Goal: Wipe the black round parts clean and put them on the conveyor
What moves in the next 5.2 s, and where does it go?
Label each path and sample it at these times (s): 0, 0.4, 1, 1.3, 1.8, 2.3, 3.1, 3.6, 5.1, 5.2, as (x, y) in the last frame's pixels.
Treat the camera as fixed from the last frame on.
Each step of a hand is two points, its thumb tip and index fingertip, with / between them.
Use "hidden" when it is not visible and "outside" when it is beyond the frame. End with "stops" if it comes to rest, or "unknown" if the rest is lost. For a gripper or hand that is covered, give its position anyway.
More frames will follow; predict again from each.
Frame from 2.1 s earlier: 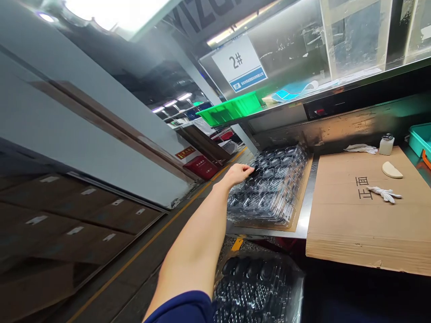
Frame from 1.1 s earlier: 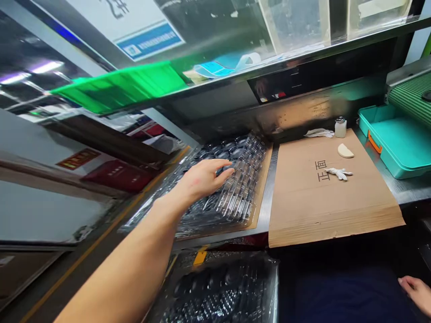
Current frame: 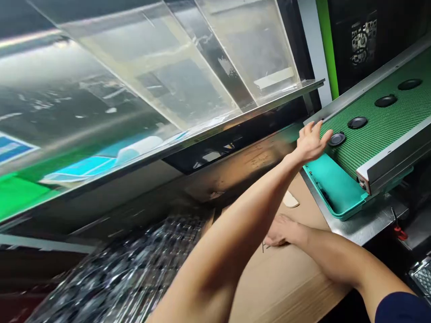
black round part: (336, 139) (293, 161) (254, 220) (251, 219) (259, 221) (255, 217) (249, 222) (250, 223) (257, 231) (256, 230)
small white cloth: hidden hidden (255, 218) (250, 217) (253, 211) (253, 228) (251, 218) (250, 221) (260, 220) (261, 219)
left hand: (330, 138)/(328, 134) (296, 150)/(290, 156) (244, 216)/(251, 211) (242, 217)/(248, 213) (248, 216)/(257, 213) (249, 214)/(257, 212) (239, 219)/(245, 214) (234, 218)/(255, 218) (244, 214)/(263, 231) (245, 214)/(263, 230)

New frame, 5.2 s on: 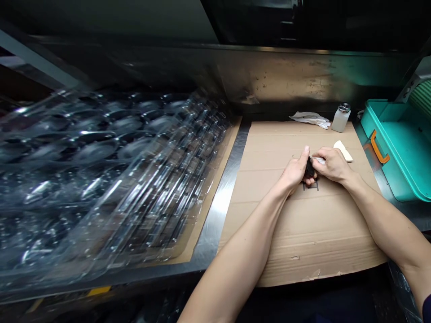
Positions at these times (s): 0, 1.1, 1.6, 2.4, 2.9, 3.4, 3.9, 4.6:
black round part: (309, 168) (296, 172) (296, 172) (301, 177) (316, 173) (306, 160) (303, 155) (303, 159)
small white cloth: (319, 160) (319, 162) (319, 161) (313, 154) (315, 160) (320, 151) (312, 157) (303, 164)
right hand: (313, 160)/(311, 162) (313, 156)/(313, 157) (314, 155)/(314, 154) (313, 152)/(310, 151) (312, 148)/(311, 149) (316, 143)/(317, 145) (297, 168)/(294, 171) (304, 161)/(302, 162)

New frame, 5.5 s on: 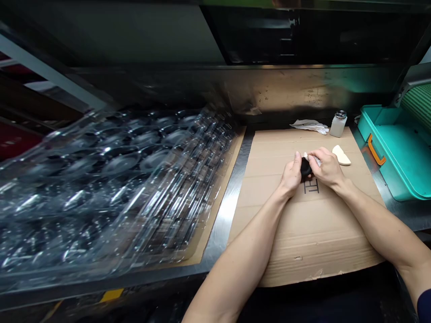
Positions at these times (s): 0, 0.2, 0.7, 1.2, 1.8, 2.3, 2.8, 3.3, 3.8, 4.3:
black round part: (305, 167) (302, 167) (301, 165) (301, 170) (296, 165) (297, 161) (287, 160) (295, 159) (297, 163) (294, 163)
small white cloth: (312, 159) (308, 166) (303, 177) (311, 161) (299, 168) (296, 166) (314, 175) (315, 178) stops
cream half-round sponge: (341, 155) (341, 155) (341, 155) (341, 155) (341, 155) (341, 155) (341, 155) (298, 162) (312, 147) (295, 170)
left hand: (299, 151)/(311, 167) (296, 149)/(303, 169) (296, 151)/(298, 170) (297, 155)/(304, 163) (291, 156)/(294, 161) (294, 158)/(293, 162) (275, 151)/(291, 150) (286, 152)/(299, 150) (290, 154)/(302, 152) (290, 154)/(301, 152)
right hand: (310, 158)/(306, 160) (306, 165)/(302, 166) (301, 174)/(299, 174) (308, 160)/(306, 162) (301, 164)/(301, 167) (296, 168)/(296, 171) (314, 157)/(318, 163) (299, 170)/(296, 163) (309, 159)/(306, 151) (300, 177)/(297, 178)

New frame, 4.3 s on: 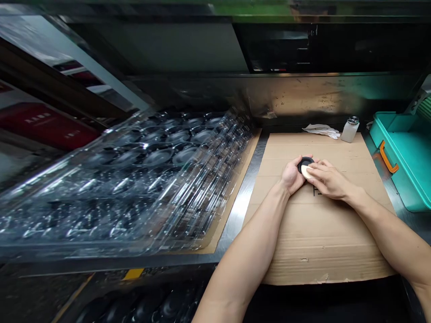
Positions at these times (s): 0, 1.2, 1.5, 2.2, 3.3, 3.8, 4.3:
black round part: (305, 165) (305, 163) (305, 161) (313, 165) (281, 216) outside (261, 245)
cream half-round sponge: (306, 171) (336, 156) (336, 156) (336, 156) hidden hidden hidden
left hand: (302, 156)/(313, 154) (300, 152)/(309, 156) (306, 147)/(308, 152) (323, 165)/(308, 145) (291, 217)/(288, 198) (183, 307)/(153, 307) (279, 250)/(258, 220)
right hand: (311, 178)/(308, 180) (332, 160)/(333, 155) stops

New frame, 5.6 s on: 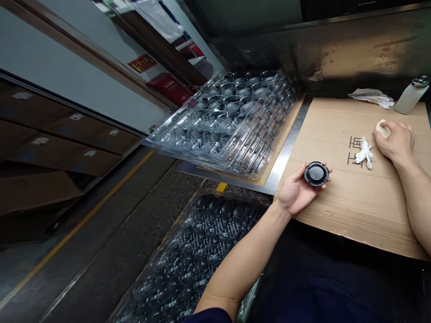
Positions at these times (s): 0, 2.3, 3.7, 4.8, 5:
black round part: hidden outside (345, 132) (349, 132) (348, 135)
cream half-round sponge: (383, 128) hidden (354, 125) (355, 138) (357, 142)
left hand: (306, 163)/(325, 164) outside (347, 123)/(354, 122) (349, 118)/(359, 124) (349, 122)/(358, 126)

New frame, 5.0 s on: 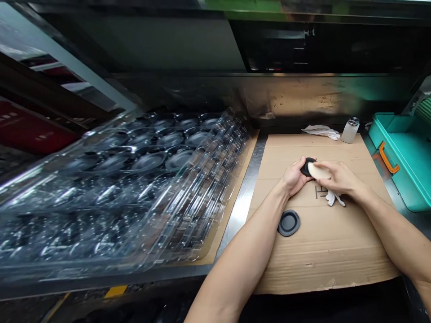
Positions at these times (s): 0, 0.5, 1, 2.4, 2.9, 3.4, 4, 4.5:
small white cloth: (333, 197) (333, 197) (333, 197) (333, 197) (316, 163) (363, 124) (357, 119) (309, 163)
cream half-round sponge: (317, 171) (307, 167) (315, 160) (335, 162) (342, 165) stops
left hand: (306, 155)/(315, 158) (303, 156)/(312, 157) (307, 156)/(315, 161) (295, 154)/(309, 154) (306, 158)/(316, 157) (300, 155)/(312, 155) stops
right hand: (316, 179)/(311, 166) (311, 167)/(308, 162) (314, 160)/(315, 153) (327, 174)/(334, 173) (318, 170)/(314, 166) (362, 127)/(359, 124) (363, 116)/(360, 116) (310, 172)/(306, 170)

